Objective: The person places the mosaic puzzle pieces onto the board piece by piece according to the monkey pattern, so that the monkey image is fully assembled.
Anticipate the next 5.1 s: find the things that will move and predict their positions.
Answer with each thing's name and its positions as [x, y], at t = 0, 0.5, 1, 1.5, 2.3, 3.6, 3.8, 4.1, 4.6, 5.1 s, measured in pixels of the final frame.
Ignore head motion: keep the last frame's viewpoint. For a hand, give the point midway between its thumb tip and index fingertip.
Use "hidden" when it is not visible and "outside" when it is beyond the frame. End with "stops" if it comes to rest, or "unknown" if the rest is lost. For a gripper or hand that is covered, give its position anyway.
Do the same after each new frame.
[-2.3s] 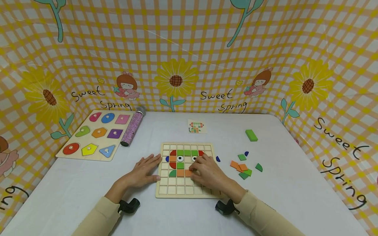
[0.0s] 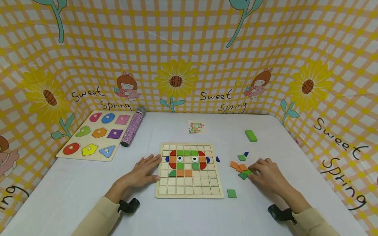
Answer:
light green square tile: [247, 172] [250, 168] [229, 170] [188, 177] [172, 181] stops
right hand: [258, 172] [260, 169] [239, 170] [200, 176] [183, 180] [223, 170] [234, 167] [243, 166] [246, 167] [251, 170]

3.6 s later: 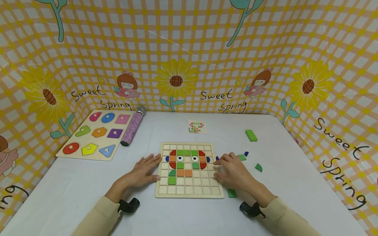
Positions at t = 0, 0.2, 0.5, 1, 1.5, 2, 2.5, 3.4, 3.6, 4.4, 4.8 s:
green square tile: [242, 157] [242, 157] [242, 157] [242, 157] [242, 157] [242, 157] [242, 157] [244, 160] [240, 159] [197, 175] [183, 180]
right hand: [223, 169] [234, 166] [243, 166] [246, 166] [251, 170] [255, 170] [252, 157] [253, 160] [250, 160] [208, 176] [194, 180]

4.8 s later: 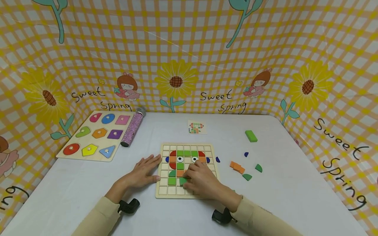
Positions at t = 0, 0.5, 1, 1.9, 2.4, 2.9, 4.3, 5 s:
orange square tile: [237, 167] [237, 167] [237, 167] [237, 167] [237, 167] [238, 167] [189, 181] [188, 181]
right hand: [194, 181] [190, 181] [191, 181] [237, 167] [246, 167] [248, 167] [201, 180] [201, 180]

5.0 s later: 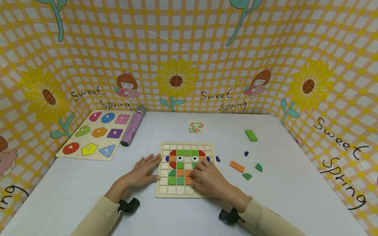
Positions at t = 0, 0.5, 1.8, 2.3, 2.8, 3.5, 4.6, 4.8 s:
dark green quarter-circle tile: [247, 176] [247, 176] [246, 177] [226, 180] [201, 181] [197, 181] stops
right hand: [201, 180] [224, 176] [254, 177] [234, 179] [210, 180] [206, 180] [240, 167] [245, 167]

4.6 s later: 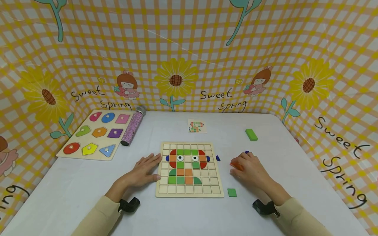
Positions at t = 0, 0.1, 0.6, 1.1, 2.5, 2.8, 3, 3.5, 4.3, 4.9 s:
orange square tile: [240, 168] [240, 168] [240, 167] [239, 168] [175, 188] stops
right hand: [240, 166] [245, 166] [251, 167] [249, 167] [187, 185] [185, 186] [184, 186] [196, 182] [240, 173] [240, 193]

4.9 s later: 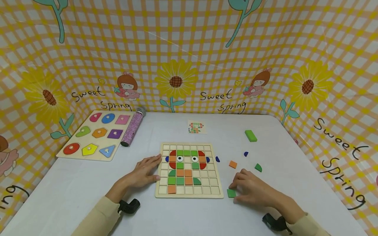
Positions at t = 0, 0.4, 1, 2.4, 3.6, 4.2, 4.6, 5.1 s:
green square tile: [232, 193] [231, 193] [208, 192] [180, 189] stops
orange square tile: [233, 165] [233, 165] [233, 165] [233, 165] [233, 164] [233, 164] [228, 165] [207, 177]
right hand: [239, 194] [240, 193] [218, 191] [190, 188] [241, 163] [244, 164] [239, 165] [218, 177]

